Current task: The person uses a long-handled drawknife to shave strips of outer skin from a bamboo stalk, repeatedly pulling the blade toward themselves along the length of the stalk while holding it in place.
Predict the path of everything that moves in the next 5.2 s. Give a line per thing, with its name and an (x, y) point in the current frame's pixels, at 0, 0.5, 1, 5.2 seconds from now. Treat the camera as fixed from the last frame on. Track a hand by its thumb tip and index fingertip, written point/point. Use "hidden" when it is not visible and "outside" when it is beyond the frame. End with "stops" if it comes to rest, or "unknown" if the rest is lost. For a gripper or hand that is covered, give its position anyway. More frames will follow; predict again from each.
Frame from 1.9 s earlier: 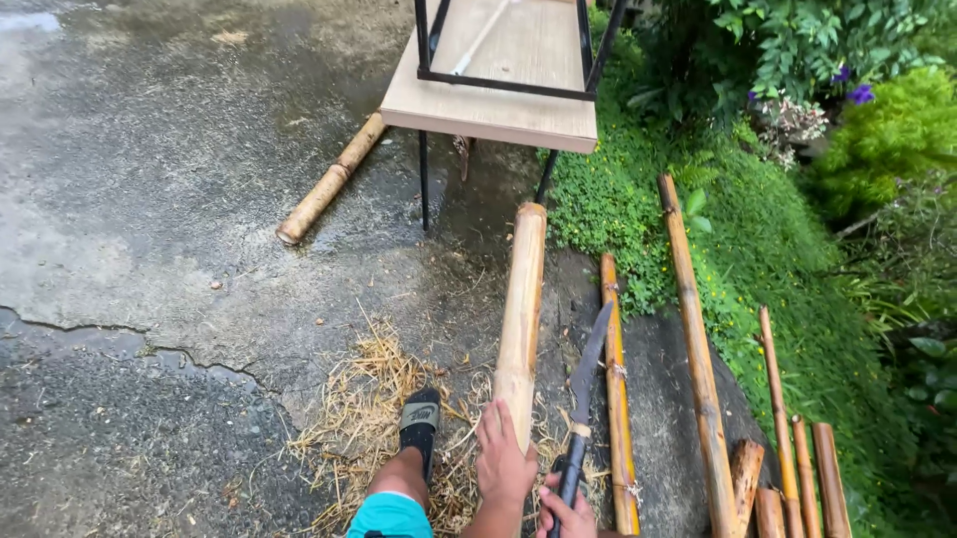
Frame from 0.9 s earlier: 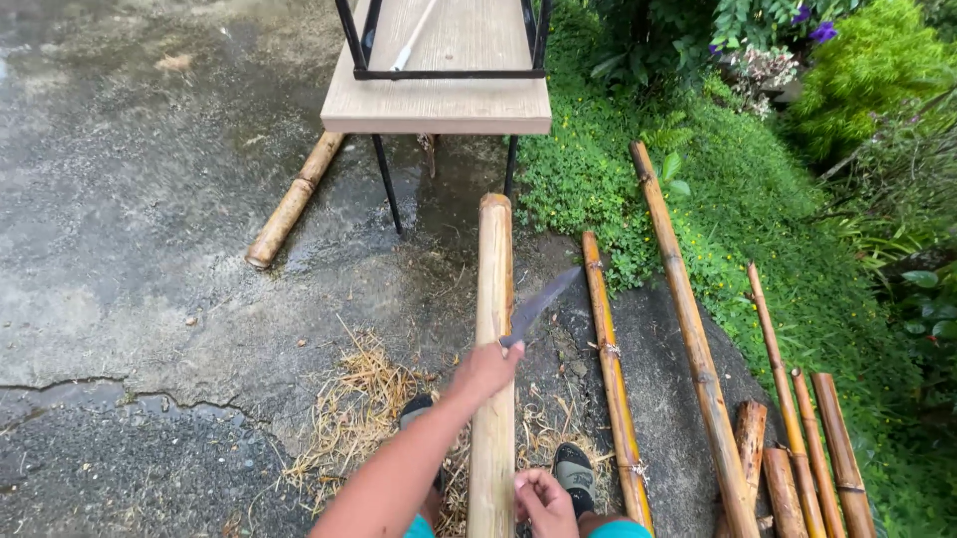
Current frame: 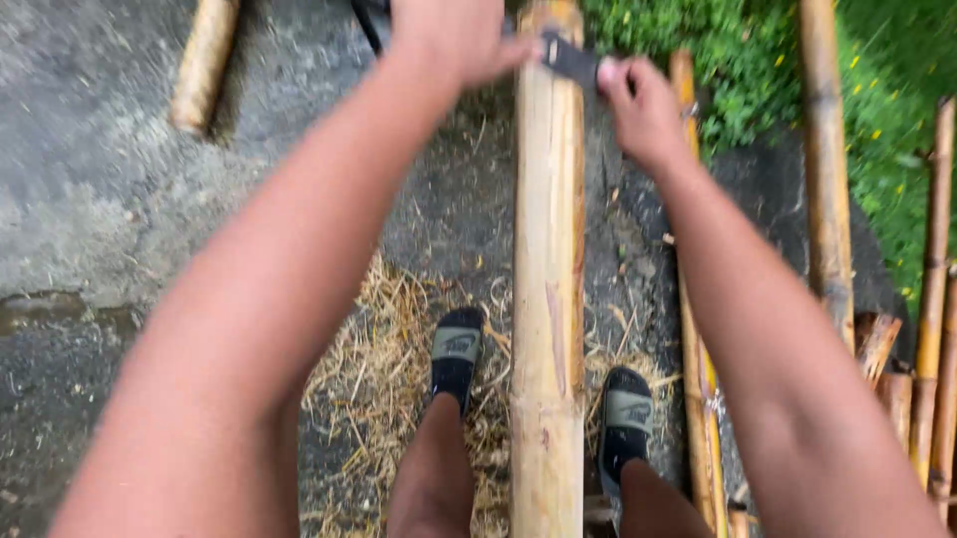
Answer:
long black-handled knife: (486, 33) (501, 60) (517, 88) (512, 75)

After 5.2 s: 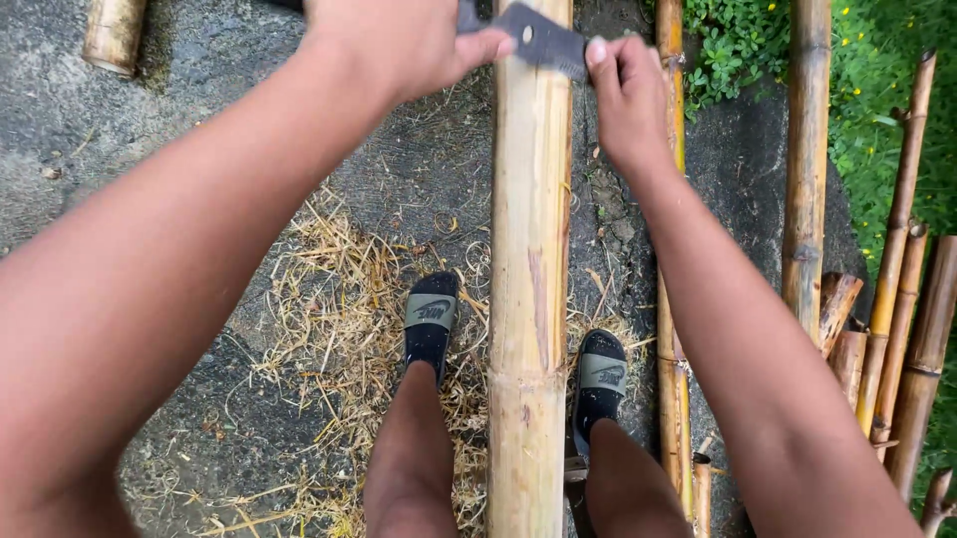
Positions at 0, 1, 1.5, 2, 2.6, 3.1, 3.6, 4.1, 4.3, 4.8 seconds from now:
long black-handled knife: (467, 21) (300, 72) (302, 132) (294, 244) (293, 220) (292, 305) (297, 310) (299, 328) (307, 325) (316, 296)
left hand: (503, 70)/(427, 55) (499, 131)/(410, 137) (498, 183)/(409, 195) (494, 263)/(403, 279) (491, 268)/(403, 280) (489, 321)/(404, 321) (486, 327)/(403, 345) (483, 332)/(404, 359) (479, 341)/(404, 361) (483, 350)/(402, 346)
right hand: (594, 53)/(603, 76) (586, 120)/(592, 136) (587, 166)/(593, 179) (578, 233)/(587, 245) (578, 241)/(583, 255) (571, 294)/(578, 302) (574, 285)/(581, 295) (566, 293)/(576, 296) (568, 295)/(579, 302) (568, 316)/(575, 320)

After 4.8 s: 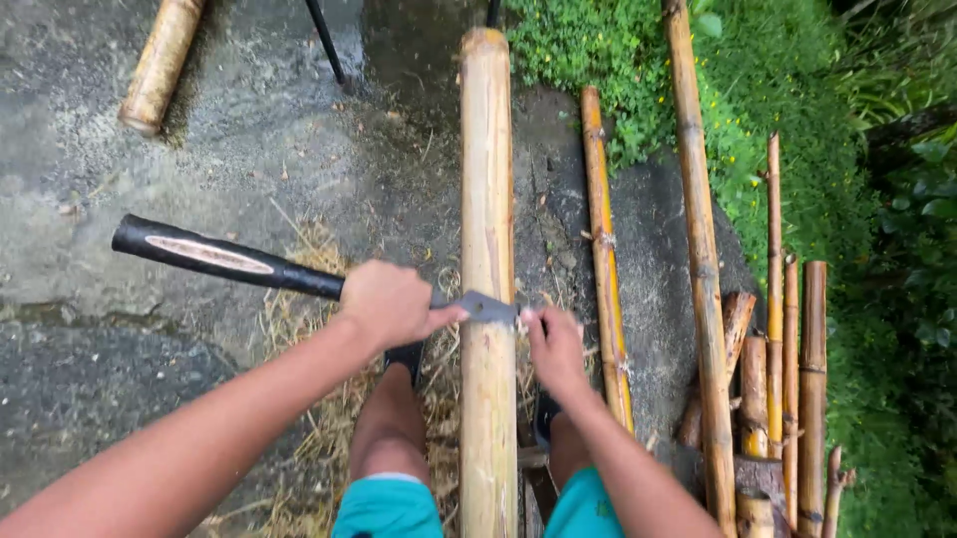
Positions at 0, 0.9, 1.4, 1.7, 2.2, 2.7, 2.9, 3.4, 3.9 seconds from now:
long black-handled knife: (332, 287) (342, 358) (345, 372) (375, 320) (377, 318) (380, 318) (381, 317) (385, 316) (388, 324)
left hand: (464, 317)/(400, 321) (475, 362)/(415, 374) (479, 368)/(418, 383) (493, 350)/(438, 352) (497, 348)/(440, 348) (496, 344)/(439, 350) (494, 342)/(436, 346) (497, 341)/(441, 346) (507, 347)/(490, 334)
right hand: (527, 312)/(534, 318) (530, 336)/(541, 342) (527, 339)/(537, 343) (532, 330)/(537, 339) (532, 330)/(536, 341) (532, 331)/(536, 343) (531, 328)/(535, 342) (532, 327)/(536, 341) (520, 331)/(528, 344)

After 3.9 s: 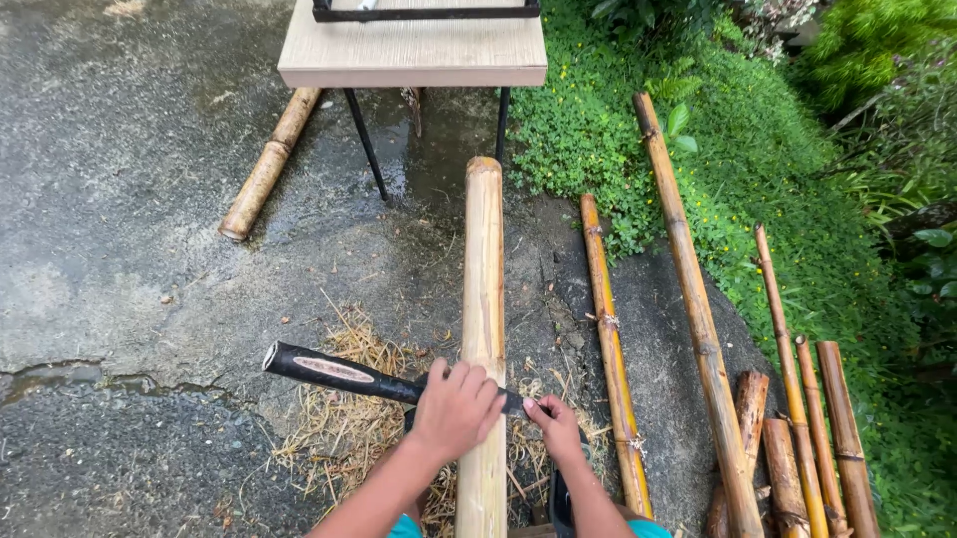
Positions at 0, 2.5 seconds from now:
long black-handled knife: (407, 392) (473, 213)
right hand: (527, 405)/(536, 417) (532, 229)/(531, 234)

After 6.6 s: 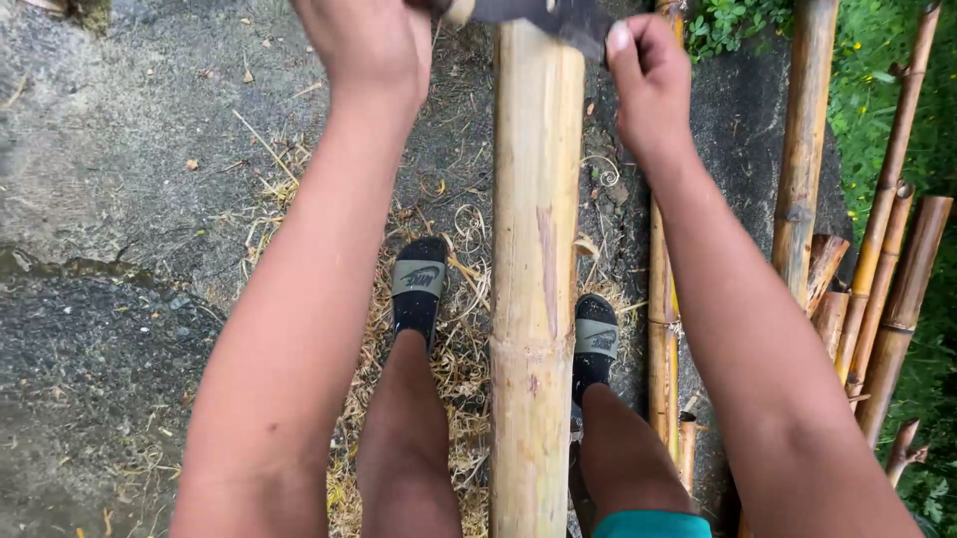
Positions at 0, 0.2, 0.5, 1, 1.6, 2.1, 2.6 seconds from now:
long black-handled knife: (461, 7) (431, 54) (332, 305) (335, 372) (302, 194) (290, 41) (344, 8)
right hand: (612, 42)/(615, 55) (610, 102)/(613, 110) (592, 264)/(593, 264) (600, 303)/(600, 301) (599, 193)/(602, 198) (614, 99)/(624, 103) (606, 50)/(617, 60)

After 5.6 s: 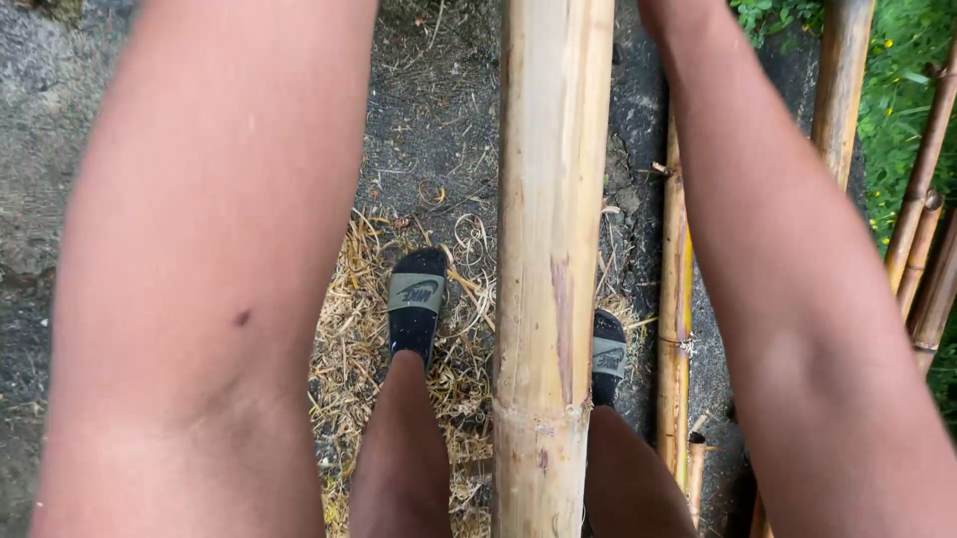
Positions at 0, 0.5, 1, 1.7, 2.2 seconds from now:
long black-handled knife: hidden (314, 329) (324, 90) (311, 334) (310, 394)
left hand: outside (456, 295)/(432, 279) (452, 104)/(431, 107) (448, 336)/(435, 334) (447, 397)/(435, 395)
right hand: outside (603, 256)/(604, 257) (599, 172)/(600, 181) (589, 284)/(592, 286) (574, 308)/(578, 310)

